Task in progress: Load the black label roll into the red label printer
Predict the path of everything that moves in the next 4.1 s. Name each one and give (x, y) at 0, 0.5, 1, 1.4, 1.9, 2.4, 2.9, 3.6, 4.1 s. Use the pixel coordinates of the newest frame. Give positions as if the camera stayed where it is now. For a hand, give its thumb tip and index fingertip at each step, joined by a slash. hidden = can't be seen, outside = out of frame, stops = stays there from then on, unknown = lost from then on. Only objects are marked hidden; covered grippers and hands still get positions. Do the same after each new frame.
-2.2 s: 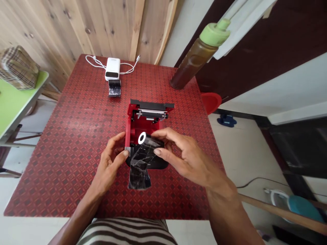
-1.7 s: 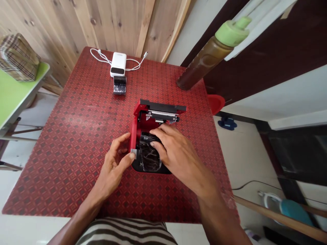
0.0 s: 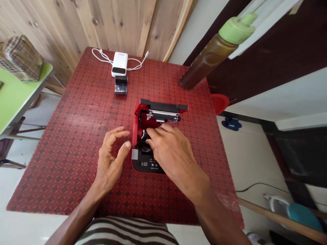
red and black label printer with hinged lid: (155, 138) (155, 138) (155, 138) (155, 138) (161, 139) (157, 141) stops
black label roll with white core: (149, 137) (148, 138) (151, 138) (154, 138) (158, 141) hidden hidden hidden hidden
left hand: (129, 140)/(130, 135) (129, 140)/(129, 134) (130, 141)/(130, 136) (132, 140)/(131, 135) (145, 112)/(142, 94) (142, 141)/(135, 122) (143, 141)/(136, 125) (136, 152)/(133, 133) (137, 150)/(133, 132)
right hand: (152, 137)/(147, 140) (148, 135)/(147, 139) (156, 147)/(144, 141) (159, 145)/(152, 154) (167, 157)/(158, 157) (163, 160)/(157, 158) (172, 157)/(169, 144) (178, 169)/(181, 158) (175, 169)/(179, 158)

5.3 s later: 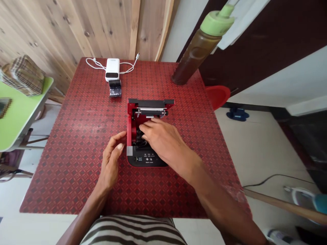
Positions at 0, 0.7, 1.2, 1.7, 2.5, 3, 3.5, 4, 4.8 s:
black label roll with white core: (144, 135) (154, 132) (179, 120) (167, 126) stops
black label roll with white core: (171, 156) (171, 156) (171, 156) (171, 156) (174, 157) (160, 140) (144, 134) stops
right hand: (143, 133)/(141, 136) (154, 135)/(149, 133) (173, 121)/(179, 120) (162, 132)/(160, 121) (170, 159)/(169, 152) (163, 146)/(153, 138) (153, 138)/(144, 138) (151, 132)/(144, 137) (146, 147)/(144, 152)

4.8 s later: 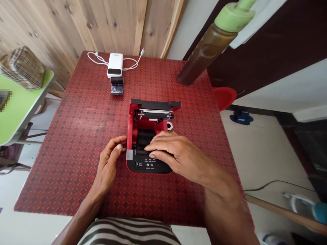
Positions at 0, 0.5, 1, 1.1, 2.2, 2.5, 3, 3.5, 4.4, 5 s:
black label roll with white core: (146, 137) (145, 137) (149, 138) (149, 139) hidden hidden hidden hidden (146, 130) (144, 137)
left hand: (121, 143)/(126, 138) (121, 143)/(126, 139) (124, 113)/(124, 99) (127, 104)/(135, 100) (137, 139)/(130, 123) (137, 138)/(132, 123) (131, 149)/(128, 133) stops
right hand: (147, 150)/(144, 156) (150, 142)/(156, 157) (162, 149)/(156, 152) (162, 153)/(155, 154) (159, 154)/(157, 144) (158, 156)/(156, 145) (164, 168)/(171, 153) (162, 169)/(173, 153) (162, 127)/(161, 127) (149, 135)/(147, 138)

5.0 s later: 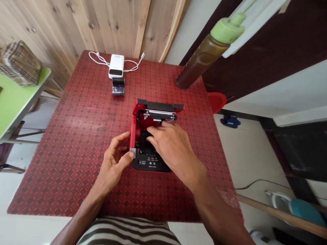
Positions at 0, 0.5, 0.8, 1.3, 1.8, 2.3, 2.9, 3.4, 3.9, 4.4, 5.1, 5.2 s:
black label roll with white core: (172, 126) (172, 126) (172, 126) (172, 126) (172, 126) (172, 126) (225, 134) (165, 143) (148, 134) (146, 136) (151, 136) (151, 136)
black label roll with white core: (146, 137) (148, 134) (179, 136) (175, 154) (176, 156) stops
right hand: (150, 135)/(148, 137) (151, 136)/(149, 133) (178, 141)/(179, 133) (169, 158)/(166, 154) (171, 162)/(164, 153) (170, 134)/(169, 125) (215, 141)/(207, 130) (162, 148)/(159, 141) (153, 136)/(149, 137) (147, 132)/(145, 136) (155, 143)/(154, 153) (157, 141)/(155, 152)

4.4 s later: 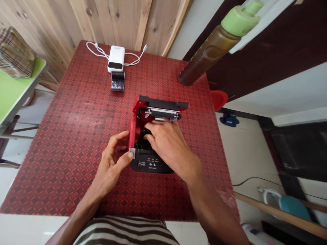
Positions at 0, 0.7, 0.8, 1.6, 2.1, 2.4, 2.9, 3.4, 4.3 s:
red and black label printer with hinged lid: (153, 136) (154, 137) (154, 136) (160, 141) (155, 141) (155, 141) (153, 141) (153, 142) (152, 137)
black label roll with white core: (146, 135) (150, 136) (150, 135) (156, 150) hidden hidden hidden hidden (151, 139)
left hand: (135, 149)/(130, 133) (133, 149)/(130, 133) (134, 149)/(131, 134) (144, 126)/(139, 129) (141, 139)/(134, 122) (143, 139)/(136, 122) (135, 150)/(131, 129) stops
right hand: (147, 131)/(144, 135) (156, 143)/(154, 153) (157, 141)/(155, 153) (167, 159)/(159, 161) (167, 157)/(161, 158) (165, 157)/(165, 144) (168, 173)/(182, 155) (164, 173)/(184, 157) (170, 145)/(158, 140)

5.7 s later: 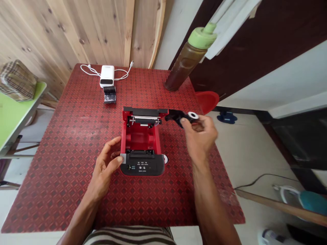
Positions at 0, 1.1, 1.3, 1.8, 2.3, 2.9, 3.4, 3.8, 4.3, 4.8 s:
black label roll with white core: (190, 118) (160, 129) stops
black label roll with white core: (166, 159) (166, 159) (166, 160) (178, 174) (134, 142) (133, 142) (130, 142) (135, 142) stops
right hand: (182, 118)/(189, 118) (164, 168)/(164, 155) (160, 161)/(159, 155) (177, 179)/(169, 164) (142, 144)/(138, 143) (141, 140)/(137, 144) (144, 150)/(132, 155) (140, 154)/(133, 160) (144, 147)/(142, 160) (134, 154)/(126, 160)

